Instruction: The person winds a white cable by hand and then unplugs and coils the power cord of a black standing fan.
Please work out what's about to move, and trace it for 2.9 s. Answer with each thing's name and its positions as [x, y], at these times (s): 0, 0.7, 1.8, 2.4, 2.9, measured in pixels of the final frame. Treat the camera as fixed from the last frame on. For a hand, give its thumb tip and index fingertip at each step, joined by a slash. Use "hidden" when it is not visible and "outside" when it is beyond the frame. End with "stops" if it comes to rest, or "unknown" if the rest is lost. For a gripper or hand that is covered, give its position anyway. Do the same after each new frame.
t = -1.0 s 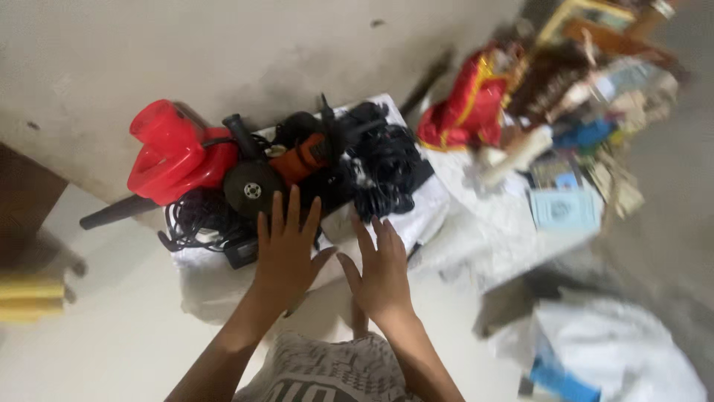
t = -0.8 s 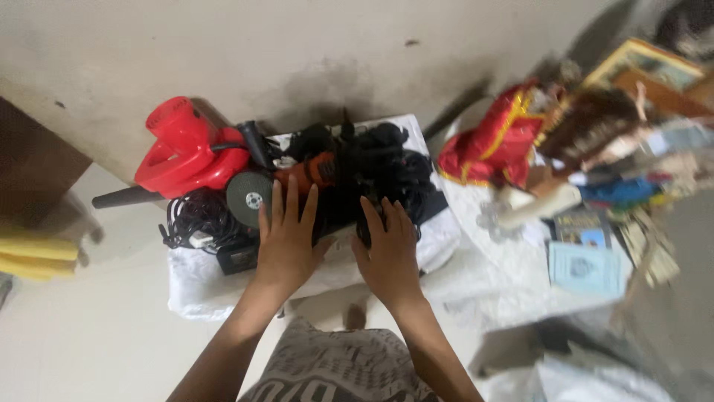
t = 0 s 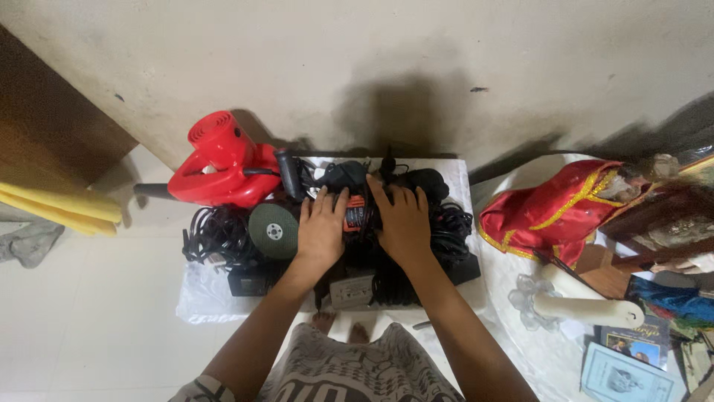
orange and black angle grinder: [354, 214] [389, 210] outside outside hidden
left hand: [336, 232]/[343, 188] [363, 223]/[390, 186] outside outside outside
right hand: [380, 228]/[370, 177] [412, 243]/[425, 197] outside outside unknown

